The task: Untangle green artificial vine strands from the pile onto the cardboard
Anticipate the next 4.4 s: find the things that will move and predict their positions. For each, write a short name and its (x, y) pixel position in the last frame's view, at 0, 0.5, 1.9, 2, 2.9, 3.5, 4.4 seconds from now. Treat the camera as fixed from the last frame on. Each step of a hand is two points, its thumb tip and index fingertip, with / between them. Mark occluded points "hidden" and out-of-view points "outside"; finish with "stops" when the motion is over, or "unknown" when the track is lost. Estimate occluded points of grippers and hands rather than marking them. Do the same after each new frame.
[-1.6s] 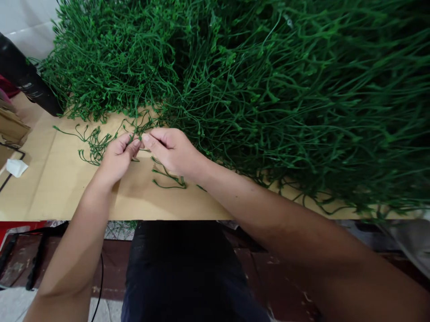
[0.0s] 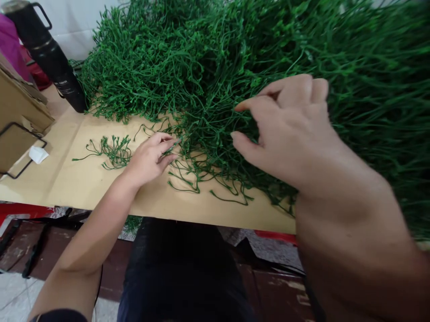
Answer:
long green vine strand: (172, 148) (136, 72) (152, 103) (152, 102) (154, 100) (143, 96) (166, 103)
left hand: (175, 155)/(179, 145) (136, 84)/(158, 105) (143, 129)/(146, 130) (143, 131)/(147, 131) (132, 126)/(131, 129) (142, 133)/(131, 125) (145, 135)/(138, 131)
right hand: (234, 134)/(239, 114) (157, 160)/(152, 136) (153, 129)/(158, 138) (154, 128)/(158, 137) (154, 130)/(157, 136) (149, 136)/(148, 141) (148, 145)/(147, 150)

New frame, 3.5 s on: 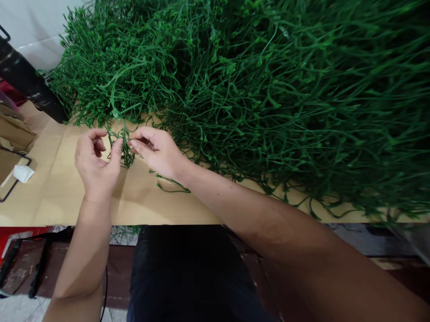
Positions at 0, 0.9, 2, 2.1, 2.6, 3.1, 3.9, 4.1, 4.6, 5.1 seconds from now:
long green vine strand: (116, 103) (141, 106) (139, 100) (139, 100) (146, 113) (130, 184) (121, 119) (136, 131) (154, 129) (159, 118)
tangled cluster of green vine sprigs: (124, 152) (124, 152) (124, 152) (124, 152) (124, 152) (124, 152) (113, 159) (125, 166) (131, 166) (135, 165)
left hand: (121, 141)/(108, 134) (125, 143)/(118, 139) (133, 146)/(131, 144) (131, 144)/(130, 147) (125, 142)/(124, 142) (121, 141)/(118, 144) (101, 135)/(106, 143) (120, 142)/(121, 148) (128, 144)/(129, 147) (136, 150)/(128, 159)
right hand: (129, 143)/(129, 148) (131, 152)/(130, 157) (131, 141)/(131, 142) (134, 139)/(136, 142) (130, 138)/(140, 140) (127, 152)/(145, 158) (155, 122)/(158, 115) (131, 145)/(135, 143) (136, 136)/(147, 144) (145, 119)/(162, 128)

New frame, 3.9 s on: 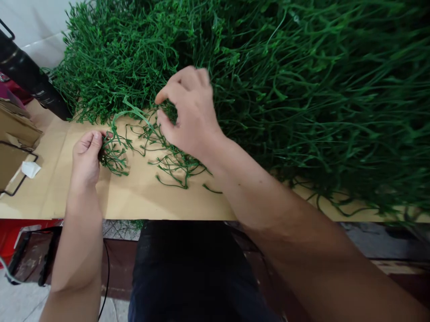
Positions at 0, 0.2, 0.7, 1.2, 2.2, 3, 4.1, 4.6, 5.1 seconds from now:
long green vine strand: (121, 115) (136, 127) (153, 124) (158, 113) hidden (131, 118) hidden (123, 110) (136, 111)
tangled cluster of green vine sprigs: (113, 155) (125, 161) (131, 162) (134, 161) (127, 165) (118, 157) hidden (114, 163) (123, 166)
left hand: (102, 131)/(107, 139) (120, 138)/(121, 144) (127, 139)/(129, 143) (136, 146)/(128, 155) (134, 158)/(132, 137) (117, 133)/(120, 135) unknown
right hand: (155, 117)/(158, 110) (132, 141)/(135, 139) (136, 132)/(147, 140) (145, 115)/(162, 123) (137, 122)/(142, 139) (152, 90)/(149, 119) (144, 106)/(149, 127) (129, 139)/(135, 134) (127, 144)/(137, 151)

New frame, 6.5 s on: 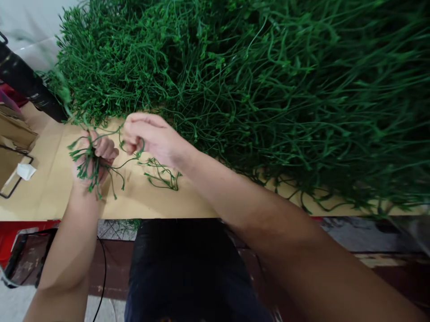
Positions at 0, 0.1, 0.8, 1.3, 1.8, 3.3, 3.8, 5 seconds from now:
long green vine strand: (73, 115) (93, 97) (125, 105) (119, 104) (106, 102) (97, 116) (115, 111) (111, 110)
tangled cluster of green vine sprigs: (91, 162) (105, 166) (122, 170) (112, 173) (103, 176) (114, 176) (118, 179) (121, 177)
left hand: (92, 132)/(94, 152) (102, 136)/(106, 152) (125, 139)/(124, 153) (118, 149)/(114, 164) (101, 144)/(106, 167) (121, 139)/(118, 157) (129, 141)/(125, 158) (131, 137)/(131, 157)
right hand: (125, 127)/(141, 137) (142, 109)/(157, 121) (122, 143)/(135, 149) (124, 133)/(146, 143) (124, 135)/(146, 141) (114, 138)/(135, 150) (130, 151)/(136, 153) (118, 131)/(130, 153)

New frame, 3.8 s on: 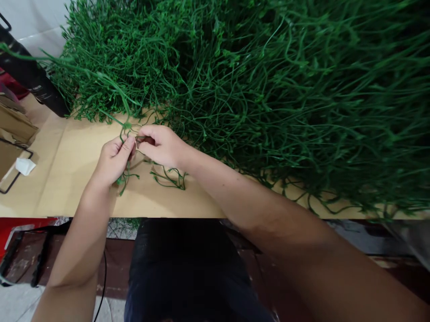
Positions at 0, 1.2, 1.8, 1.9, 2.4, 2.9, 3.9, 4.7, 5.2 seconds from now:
long green vine strand: (124, 104) (120, 102) (106, 106) (96, 113) (115, 113) (65, 121) (72, 118) (77, 122) (60, 123)
tangled cluster of green vine sprigs: (124, 175) (128, 173) (127, 174) (127, 174) (112, 170) (115, 155) (121, 157) (117, 171) (104, 165)
left hand: (137, 135)/(132, 154) (140, 132)/(138, 153) (137, 128)/(132, 146) (138, 128)/(132, 146) (104, 128)/(108, 143) (87, 113)/(110, 124) (96, 121)/(119, 127) (111, 124)/(111, 136) (89, 131)/(92, 137)
right hand: (136, 147)/(143, 149) (126, 125)/(137, 149) (126, 139)/(136, 153) (126, 142)/(138, 155) (104, 223)/(116, 221) (182, 119)/(190, 128) (116, 139)/(118, 142) (115, 148)/(123, 155) (106, 216)/(101, 223)

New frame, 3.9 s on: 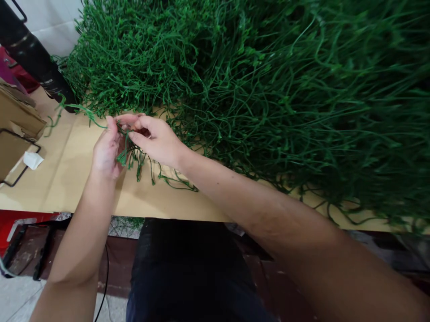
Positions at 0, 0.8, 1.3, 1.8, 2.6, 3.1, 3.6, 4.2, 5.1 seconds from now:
long green vine strand: (86, 112) (89, 116) (71, 117) (80, 115) (97, 112) (70, 122) (94, 112) (92, 113) (86, 130)
tangled cluster of green vine sprigs: (132, 154) (127, 168) (113, 161) (133, 171) (131, 166) (107, 160) (129, 169) (135, 156) (139, 153)
left hand: (109, 116)/(133, 122) (123, 120)/(123, 132) (99, 126)/(102, 132) unknown
right hand: (128, 135)/(130, 139) (126, 145)/(135, 152) (117, 213)/(111, 221) (137, 145)/(125, 132) (139, 114)/(135, 137) (123, 147)/(137, 163) (168, 84)/(157, 122) (163, 108)/(171, 105) (145, 135)/(144, 141)

